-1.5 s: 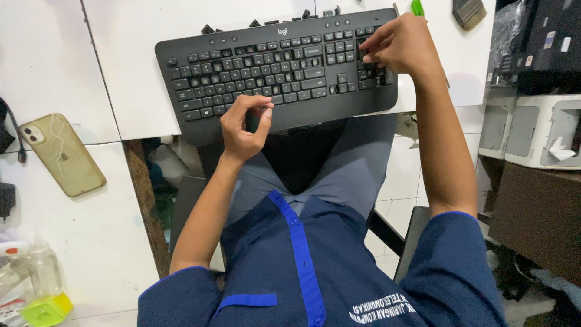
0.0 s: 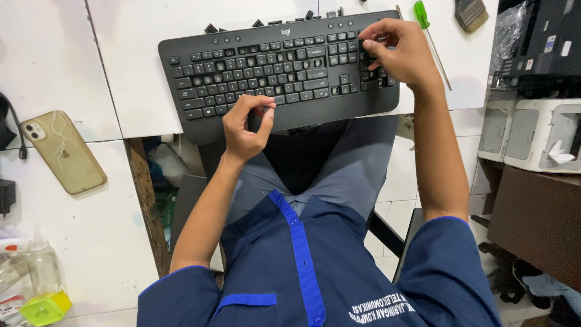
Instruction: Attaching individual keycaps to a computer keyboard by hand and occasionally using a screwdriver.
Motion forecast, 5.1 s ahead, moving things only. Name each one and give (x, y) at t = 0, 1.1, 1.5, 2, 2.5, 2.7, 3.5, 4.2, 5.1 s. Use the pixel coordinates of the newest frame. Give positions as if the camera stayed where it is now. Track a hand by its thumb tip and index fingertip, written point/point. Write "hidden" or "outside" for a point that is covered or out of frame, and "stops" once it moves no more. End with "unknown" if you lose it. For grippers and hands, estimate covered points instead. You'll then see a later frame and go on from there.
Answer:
small black keycap: (362, 39) (346, 55) (348, 56) (349, 66) (360, 65) (381, 57) (354, 64) (366, 56) (363, 56)
right hand: (364, 43)/(361, 40) (346, 58)/(347, 54) (350, 58)/(349, 54) (350, 67)/(352, 66) (362, 66)/(364, 60) (380, 62)/(381, 54) (356, 65)/(354, 59) (367, 57)/(367, 51) (366, 58)/(362, 53)

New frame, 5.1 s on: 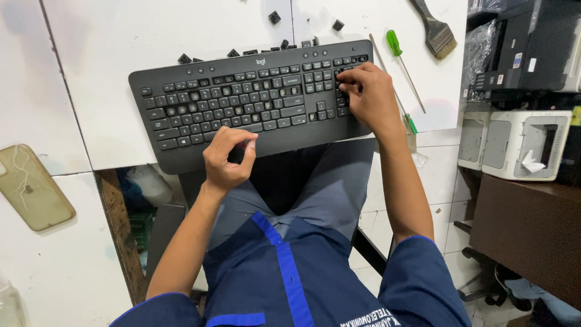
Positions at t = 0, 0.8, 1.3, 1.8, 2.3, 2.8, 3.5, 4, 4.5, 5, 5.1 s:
small black keycap: (340, 82) (351, 84) (348, 96) (345, 76) (337, 71) stops
right hand: (342, 83)/(338, 79) (351, 85)/(352, 82) (347, 103)/(363, 83) (349, 84)/(345, 74) (346, 72)/(336, 66) (344, 74)/(339, 66) (344, 77)/(340, 67) (339, 72)/(345, 78) (342, 74)/(342, 73) (343, 76)/(340, 68) (342, 78)/(339, 68)

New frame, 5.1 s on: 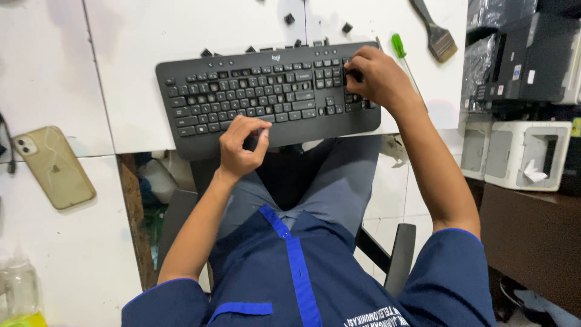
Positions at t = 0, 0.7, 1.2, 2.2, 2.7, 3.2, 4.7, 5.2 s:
small black keycap: (346, 69) (344, 70) (345, 71) (350, 70) (348, 72) (348, 73) (348, 125) (347, 124)
right hand: (350, 77)/(347, 67) (348, 81)/(345, 69) (349, 81)/(348, 79) (351, 75)/(349, 66) (350, 77)/(347, 66) (349, 76)/(349, 72) (351, 110)/(351, 102) (346, 124)/(347, 119)

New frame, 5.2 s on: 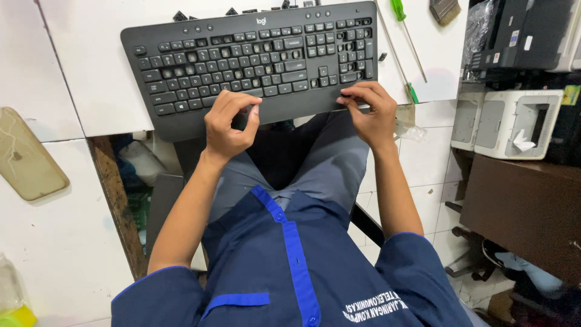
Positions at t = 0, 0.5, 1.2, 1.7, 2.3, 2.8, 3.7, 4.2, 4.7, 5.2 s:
small black keycap: (342, 96) (305, 131) (303, 146) (322, 120) (359, 15) (358, 17) (340, 31) stops
left hand: (256, 104)/(262, 101) (298, 137)/(302, 122) (300, 149)/(307, 135) (295, 133)/(300, 118) (263, 108)/(267, 98) stops
right hand: (340, 96)/(342, 91) (302, 134)/(307, 134) (305, 148)/(309, 139) (326, 108)/(329, 104) (368, 15)/(359, 12) (365, 19)/(363, 17) (347, 33)/(340, 29) (344, 32)/(338, 28) stops

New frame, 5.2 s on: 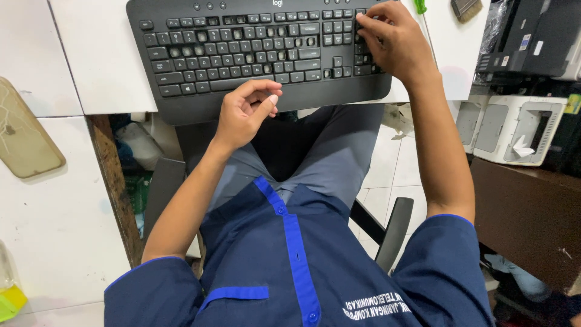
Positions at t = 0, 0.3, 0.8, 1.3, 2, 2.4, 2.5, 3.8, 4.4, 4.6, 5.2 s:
small black keycap: hidden hidden hidden hidden hidden hidden hidden hidden outside (318, 7) outside
right hand: (362, 28)/(357, 19) (362, 29)/(356, 22) (377, 31)/(374, 37) (362, 30)/(359, 17) (365, 33)/(359, 23) (364, 32)/(361, 26) (365, 34)/(361, 26) (383, 30)/(370, 12) outside (318, 11)/outside outside

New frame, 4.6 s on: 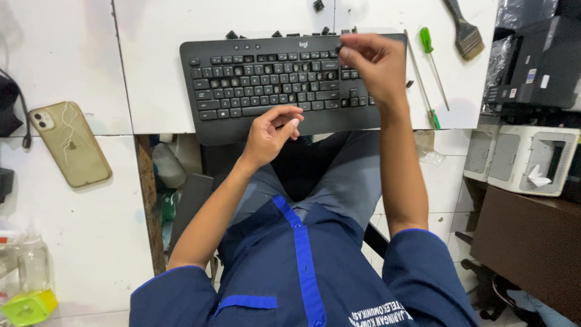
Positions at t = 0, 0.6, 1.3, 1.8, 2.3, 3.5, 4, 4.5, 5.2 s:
small black keycap: (340, 47) (329, 9) (332, 9) stops
small black keycap: hidden outside outside (305, 92) (310, 123) (300, 128) (302, 84) stops
left hand: (296, 123)/(302, 113) (295, 124)/(301, 115) (294, 123)/(301, 112) (292, 118)/(297, 106) (303, 131)/(305, 116) (300, 135)/(306, 118) (277, 112)/(281, 107) (279, 113)/(282, 108) (279, 117)/(282, 110)
right hand: (340, 50)/(341, 39) (330, 8)/(324, 2) outside (309, 98)/(309, 81) (309, 130)/(317, 112) (305, 141)/(304, 129) (306, 87)/(302, 79) (309, 86)/(304, 84) (310, 86)/(305, 87)

